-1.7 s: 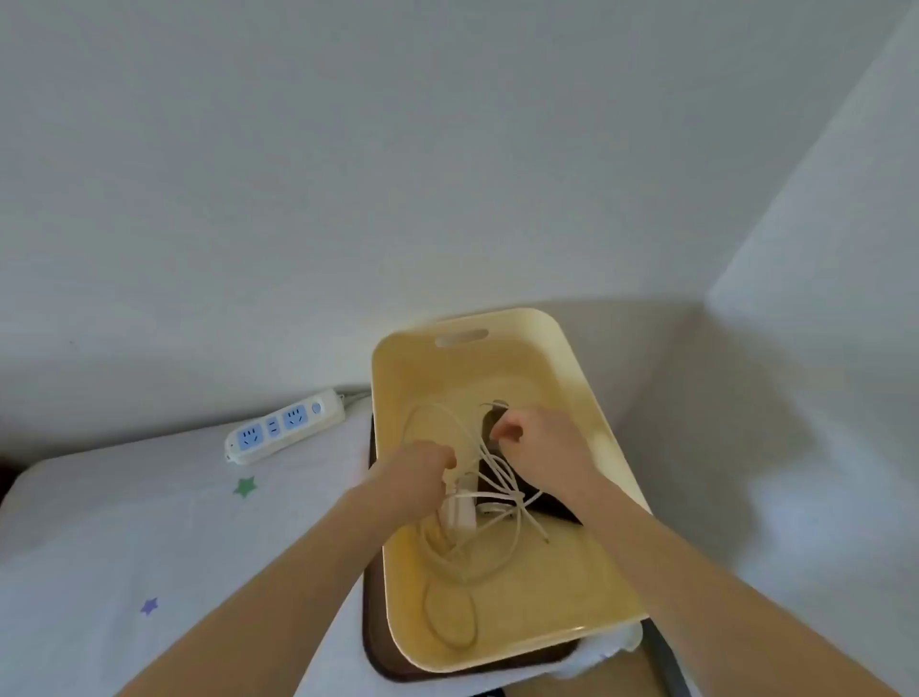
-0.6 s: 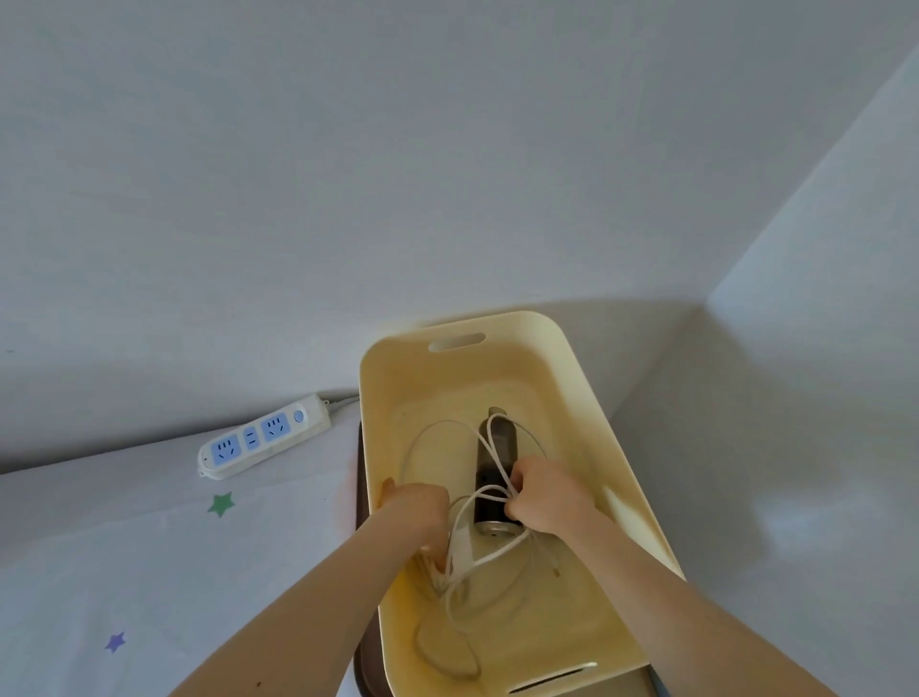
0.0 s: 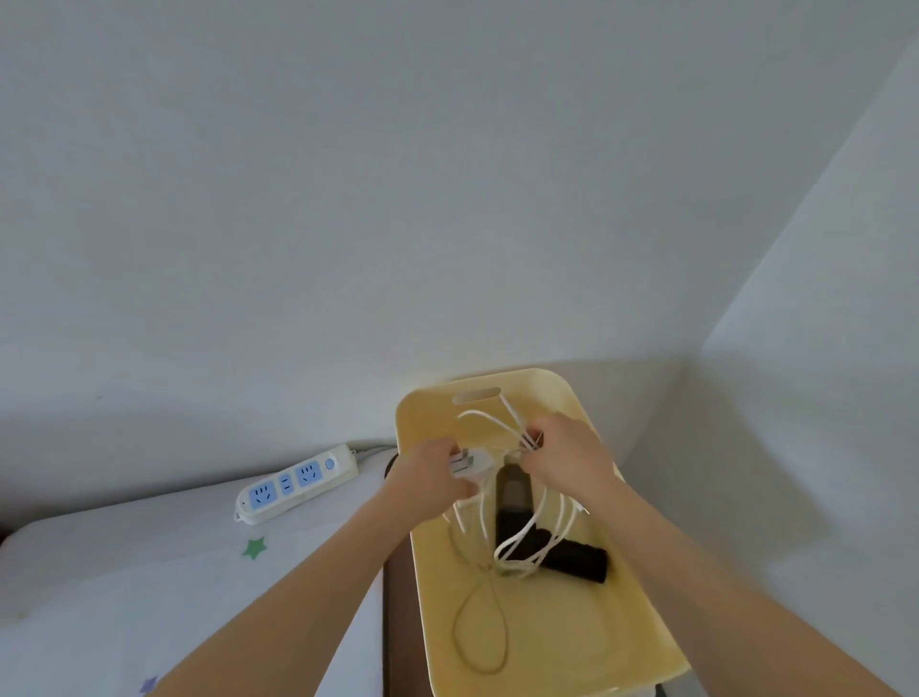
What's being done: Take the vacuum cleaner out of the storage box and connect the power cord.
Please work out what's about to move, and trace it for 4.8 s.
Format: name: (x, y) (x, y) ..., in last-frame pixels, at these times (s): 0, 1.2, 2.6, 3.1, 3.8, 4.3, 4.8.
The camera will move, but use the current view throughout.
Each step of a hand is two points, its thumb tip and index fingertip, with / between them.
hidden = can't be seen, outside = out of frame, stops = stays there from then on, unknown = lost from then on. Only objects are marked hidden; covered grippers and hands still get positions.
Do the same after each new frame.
white charger with power cord: (491, 481) (128, 413) (255, 528) (304, 517) (262, 538) (293, 517) (288, 500)
left hand: (478, 480)/(462, 459) (132, 344)/(114, 336) (190, 505)/(196, 518) (195, 564)/(206, 561) (287, 477)/(266, 428) (303, 449)/(305, 461) (222, 464)/(227, 433)
right hand: (529, 455)/(527, 458) (212, 356)/(203, 340) (253, 477)/(267, 457) (317, 391)/(334, 386) (296, 347)/(272, 383) (290, 345)/(258, 383) (297, 400)/(335, 368)

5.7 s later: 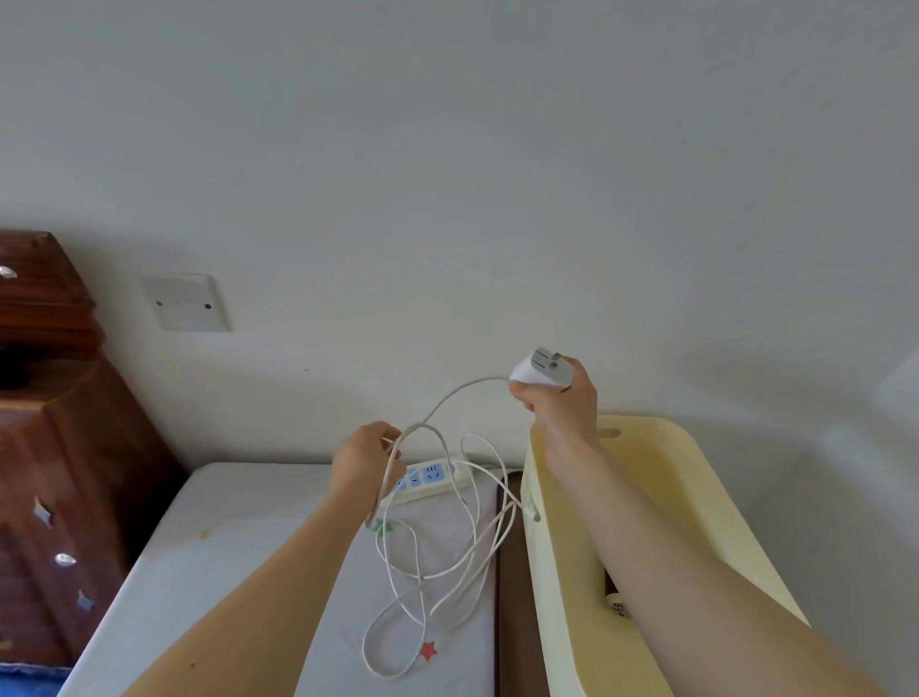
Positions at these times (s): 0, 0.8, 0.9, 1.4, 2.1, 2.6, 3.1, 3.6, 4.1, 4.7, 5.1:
white charger with power cord: (457, 481) (485, 480) (491, 478) (510, 460) (484, 457) (404, 433) (437, 496) (349, 493) (441, 488) (390, 525) (327, 520)
left hand: (394, 463)/(402, 441) (434, 442)/(442, 439) (466, 465)/(466, 466) (515, 501)/(509, 478) (469, 470)/(460, 492) (331, 431)/(331, 450) (287, 486)/(286, 458) (458, 506)/(446, 457) (436, 495)/(430, 499) (382, 491)/(398, 468) (400, 492)/(412, 458)
right hand: (512, 385)/(535, 361) (526, 386)/(556, 380) (532, 389)/(559, 381) (550, 409)/(557, 404) (536, 405)/(552, 386) (495, 377)/(505, 364) (506, 406)/(514, 388) (454, 378)/(452, 376) (459, 405)/(471, 380) (465, 457)/(450, 433) (453, 466)/(451, 445)

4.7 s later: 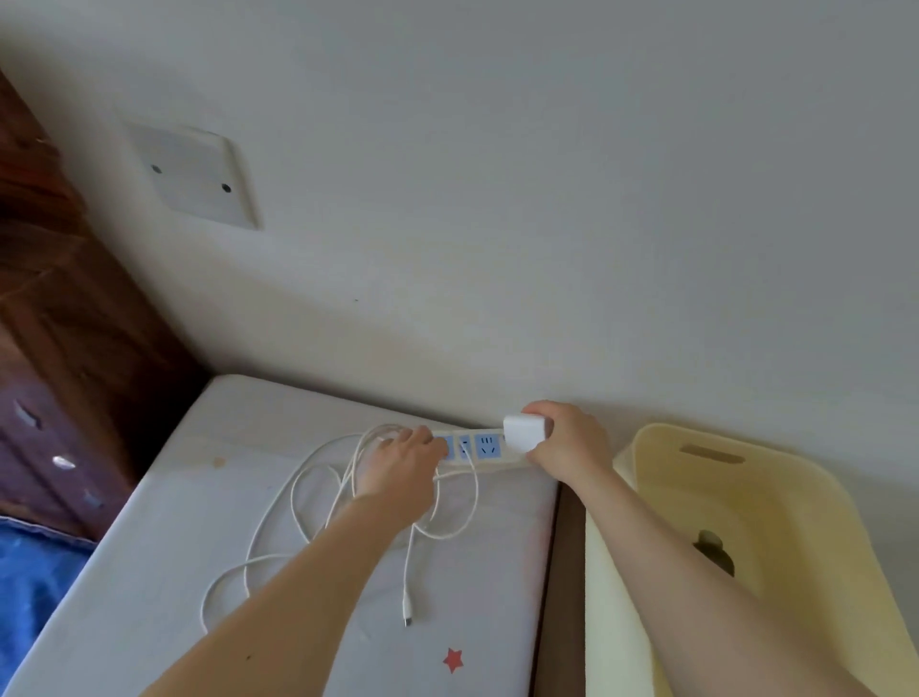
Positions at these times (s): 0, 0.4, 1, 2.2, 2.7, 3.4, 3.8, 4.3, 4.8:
white charger with power cord: (431, 510) (357, 481) (353, 488) (351, 485) (342, 492) (395, 511) (380, 521) (379, 521) (387, 504)
left hand: (427, 467)/(449, 439) (446, 465)/(465, 425) (430, 465)/(443, 437) (422, 469)/(434, 436) (412, 464)/(430, 439) (356, 467)/(380, 453) (308, 532)/(329, 504) (303, 512)/(340, 494) (361, 476)/(379, 444)
right hand: (537, 450)/(522, 412) (516, 451)/(517, 422) (513, 428)/(509, 410) (479, 418)/(490, 425) (477, 412)/(489, 410) (451, 481)/(446, 482) (399, 625)/(411, 606) (449, 539)/(430, 534) (450, 477)/(430, 443)

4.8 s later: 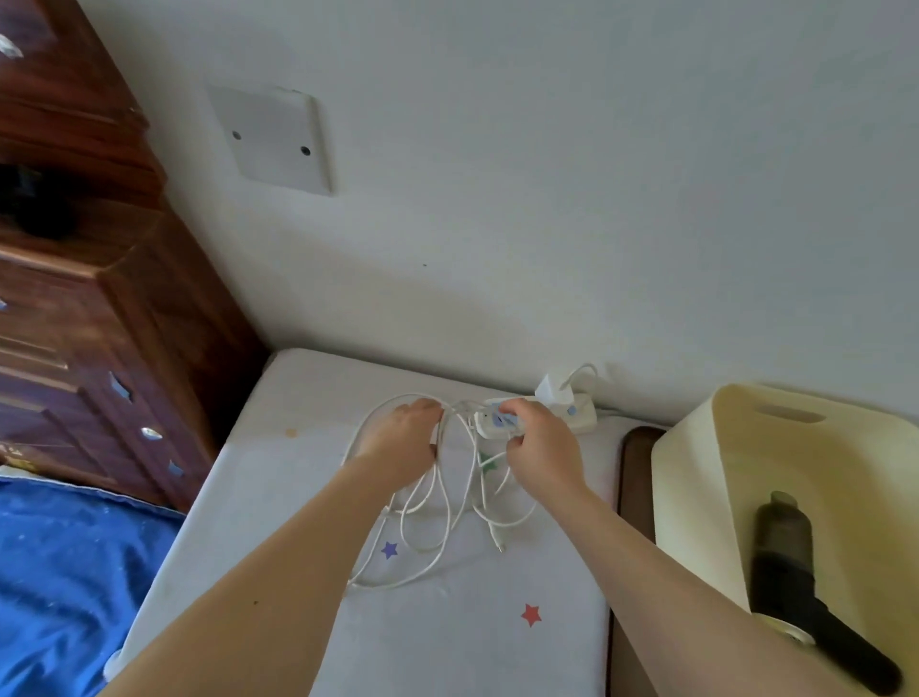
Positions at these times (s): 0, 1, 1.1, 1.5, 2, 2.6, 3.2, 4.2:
white charger with power cord: (459, 467) (429, 468) (426, 466) (438, 497) (453, 493) (436, 498) (483, 488) (409, 487)
left hand: (432, 440)/(446, 410) (365, 367)/(363, 363) (363, 354)/(358, 358) (441, 378)/(435, 387) (359, 507)/(361, 525) (421, 496)/(408, 489) (418, 398)/(417, 412) (380, 311)/(414, 377)
right hand: (522, 439)/(498, 408) (522, 418)/(498, 403) (517, 409)/(496, 402) (526, 325)/(520, 342) (598, 417)/(582, 427) (477, 471)/(465, 476) (534, 469)/(526, 474) (547, 335)/(527, 382)

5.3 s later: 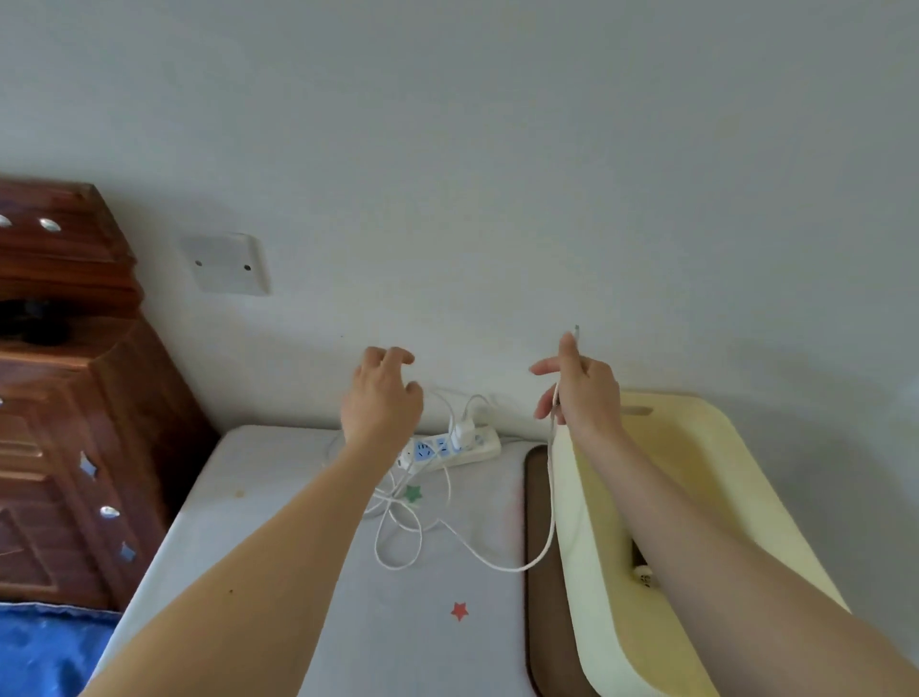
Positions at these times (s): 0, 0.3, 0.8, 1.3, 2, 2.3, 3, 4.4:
white charger with power cord: (424, 510) (415, 482) (459, 483) (523, 462) (483, 471) (442, 467) (439, 535) (424, 532)
black handheld vacuum cleaner: (642, 566) (642, 566) (682, 545) (657, 546) (656, 414) (563, 372) (446, 387) (434, 392)
left hand: (404, 378)/(406, 354) (579, 418)/(588, 412) (678, 527)/(656, 505) (676, 539)/(630, 512) (646, 398)/(640, 415) (550, 357)/(555, 371) (443, 372)/(453, 375) (431, 430)/(432, 377)
right hand: (567, 337)/(534, 372) (715, 402)/(676, 418) (808, 514)/(767, 525) (793, 518)/(740, 532) (776, 405)/(738, 414) (624, 363)/(615, 401) (495, 396)/(493, 422) (501, 370)/(498, 372)

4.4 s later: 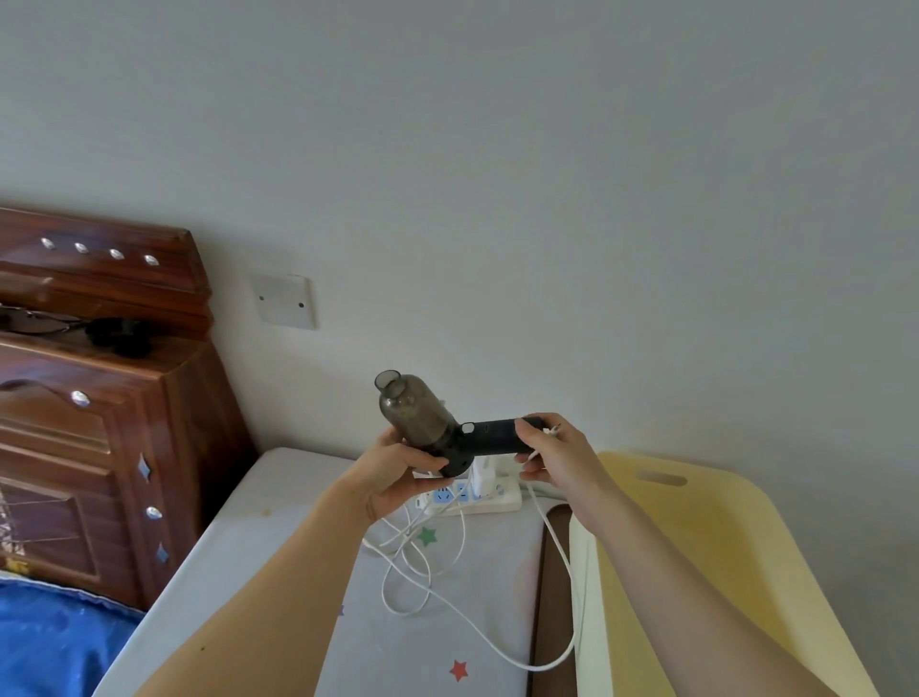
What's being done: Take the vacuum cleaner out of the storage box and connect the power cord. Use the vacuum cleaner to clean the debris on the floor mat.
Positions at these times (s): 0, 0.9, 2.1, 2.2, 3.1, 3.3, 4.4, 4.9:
white charger with power cord: (424, 575) (427, 590) (421, 594) (420, 596) (409, 603) (405, 606) (354, 604) (330, 634)
black handheld vacuum cleaner: (448, 435) (446, 452) (448, 462) (448, 463) (435, 463) (424, 454) (289, 506) outside
left hand: (443, 472)/(451, 420) (445, 433)/(452, 446) (458, 440)/(445, 430) (456, 440)/(442, 429) (444, 441)/(430, 432) (440, 435)/(427, 406) (197, 463)/(194, 453) outside
right hand: (516, 420)/(515, 422) (517, 431)/(520, 448) (499, 444)/(514, 473) (496, 447)/(505, 476) (479, 445)/(488, 472) (468, 446)/(477, 471) (285, 551)/(297, 539) outside

